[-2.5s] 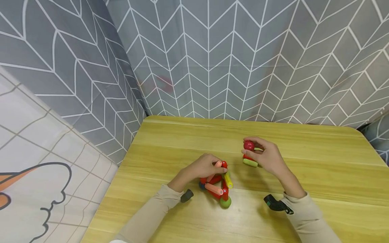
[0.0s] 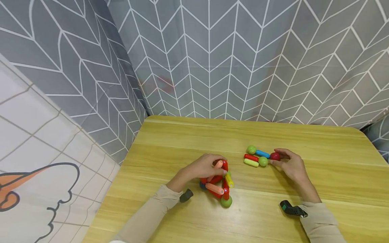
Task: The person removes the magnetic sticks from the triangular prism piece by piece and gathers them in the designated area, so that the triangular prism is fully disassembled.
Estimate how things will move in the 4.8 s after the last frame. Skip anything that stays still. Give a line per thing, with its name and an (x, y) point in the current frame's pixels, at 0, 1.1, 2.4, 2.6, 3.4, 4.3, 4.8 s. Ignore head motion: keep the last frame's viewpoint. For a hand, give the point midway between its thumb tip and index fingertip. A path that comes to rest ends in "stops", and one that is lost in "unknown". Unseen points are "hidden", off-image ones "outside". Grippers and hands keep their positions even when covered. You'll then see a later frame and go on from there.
short red magnetic stick: (225, 165) (225, 165) (225, 165) (224, 165) (230, 165) stops
left hand: (226, 168) (220, 177) stops
right hand: (271, 156) (250, 153) (222, 164) (220, 167) (226, 167) (226, 172) (225, 173)

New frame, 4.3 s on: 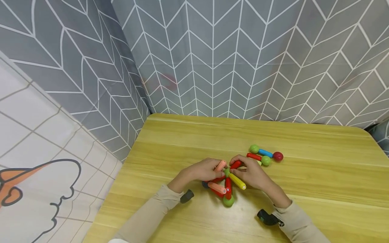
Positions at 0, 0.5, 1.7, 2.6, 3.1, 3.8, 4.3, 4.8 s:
short red magnetic stick: (235, 165) (236, 165) (239, 163) (270, 162) (282, 162) (283, 167) (279, 165) (278, 166)
right hand: (229, 170) (228, 171) (231, 168) (261, 159) (273, 158) (277, 163) (274, 163) (273, 164)

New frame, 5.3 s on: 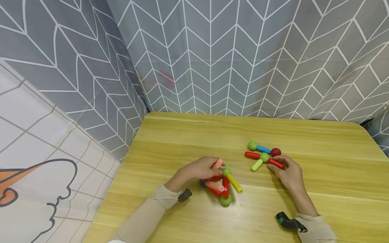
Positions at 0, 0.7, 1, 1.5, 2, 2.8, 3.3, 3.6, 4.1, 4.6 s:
long yellow magnetic stick: (235, 183) (235, 183) (235, 183) (235, 183) (236, 180) (241, 175) stops
right hand: (271, 162) (270, 159) (258, 162) (232, 188) (235, 186) (236, 175) (234, 173) stops

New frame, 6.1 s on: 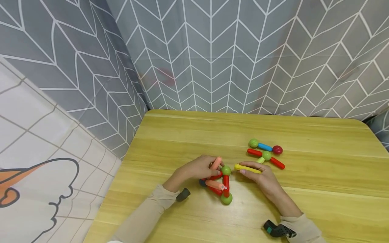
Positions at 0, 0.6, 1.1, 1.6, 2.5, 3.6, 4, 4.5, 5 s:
long yellow magnetic stick: (248, 169) (273, 161) (297, 162) (292, 162) (288, 163) (284, 162) (287, 164) stops
left hand: (221, 172) (221, 172) (220, 172) (221, 172) (221, 171) (205, 171) (205, 183) (206, 182) (208, 173)
right hand: (239, 168) (268, 159) (291, 159) (288, 161) (285, 162) (287, 159) (288, 155) (249, 157) (220, 166)

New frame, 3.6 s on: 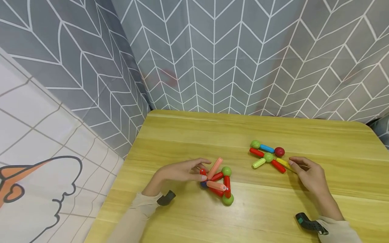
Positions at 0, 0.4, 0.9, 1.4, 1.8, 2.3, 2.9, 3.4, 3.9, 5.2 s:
long pink magnetic stick: (215, 168) (215, 168) (218, 168) (223, 165) (227, 165) (225, 165) (224, 165) (224, 165) (225, 165) (231, 166)
magnetic stick and ball prism: (219, 184) (219, 184) (220, 183) (218, 180) (218, 177) (218, 178) (216, 178) (213, 178) (210, 179) (210, 180)
left hand: (207, 172) (207, 184) (207, 183) (210, 174) (210, 166) (211, 170) stops
right hand: (289, 161) (290, 157) (251, 159) (222, 166) (220, 168) (217, 168) (215, 169) (216, 169) (216, 168) (221, 167)

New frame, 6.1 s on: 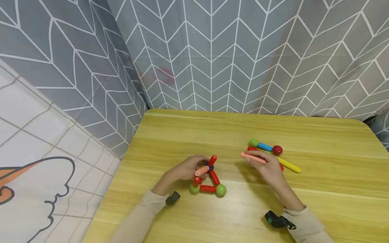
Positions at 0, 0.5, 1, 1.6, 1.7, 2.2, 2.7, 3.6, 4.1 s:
long pink magnetic stick: (253, 158) (292, 149) (300, 153) (300, 158) (299, 158) (295, 158) (294, 158) (290, 157) (284, 153)
right hand: (246, 155) (285, 145) (293, 150) (292, 155) (291, 155) (289, 156) (289, 156) (287, 156) (284, 151)

